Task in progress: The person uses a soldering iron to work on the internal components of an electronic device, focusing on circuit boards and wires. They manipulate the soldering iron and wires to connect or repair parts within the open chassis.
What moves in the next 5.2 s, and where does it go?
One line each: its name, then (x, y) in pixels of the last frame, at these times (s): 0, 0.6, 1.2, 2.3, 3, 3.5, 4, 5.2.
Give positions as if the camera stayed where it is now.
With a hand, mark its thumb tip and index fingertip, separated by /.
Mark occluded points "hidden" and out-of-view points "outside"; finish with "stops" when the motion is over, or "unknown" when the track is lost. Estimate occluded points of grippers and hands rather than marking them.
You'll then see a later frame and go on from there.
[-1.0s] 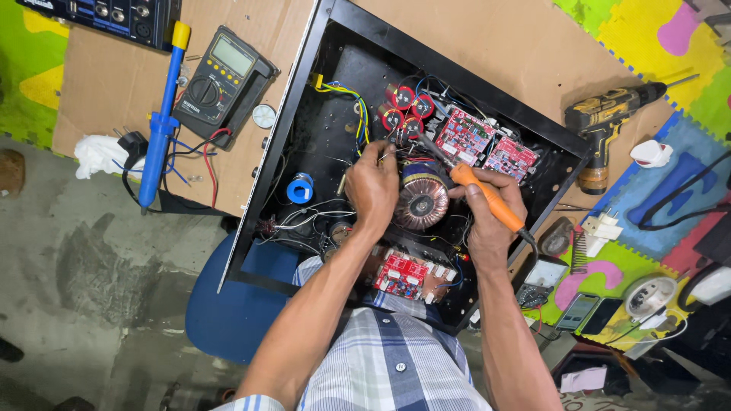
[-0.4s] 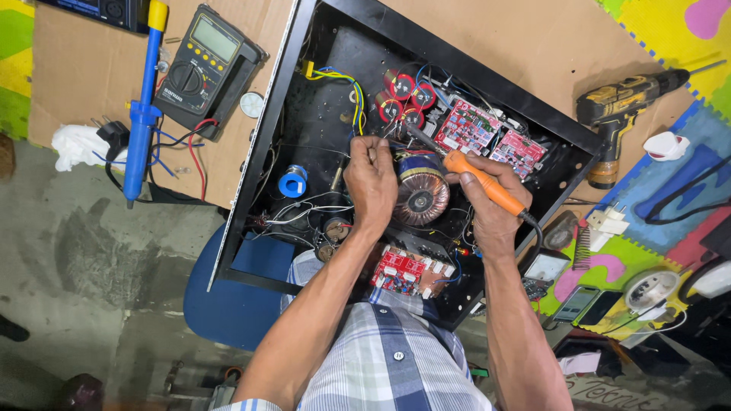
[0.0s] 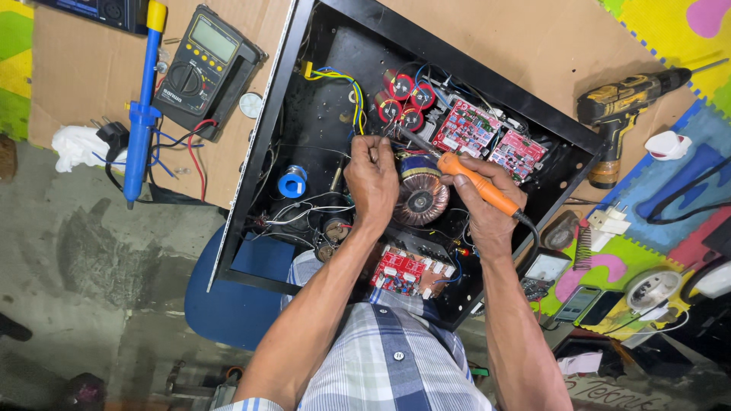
orange soldering iron: (463, 172) (460, 173) (460, 172) (458, 173) (459, 172) (458, 173) (472, 173) (480, 184)
left hand: (382, 142)/(382, 147) (381, 144)/(380, 148) (395, 143)/(391, 139) stops
right hand: (456, 176)/(464, 160) (453, 178)/(461, 161) (453, 180)/(461, 163) (452, 178)/(461, 161) (452, 179)/(461, 162) (453, 178)/(462, 162) (468, 180)/(475, 162) (472, 192)/(482, 173)

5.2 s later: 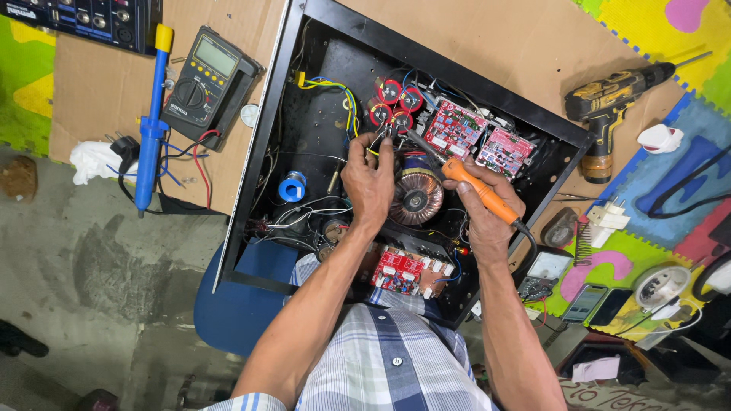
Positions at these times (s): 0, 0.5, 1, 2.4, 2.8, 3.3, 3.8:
orange soldering iron: (464, 177) (456, 180) (454, 180) (447, 176) (449, 175) stops
right hand: (457, 185)/(465, 167) (453, 186)/(459, 169) (450, 186)/(458, 169) (441, 185)/(449, 168) stops

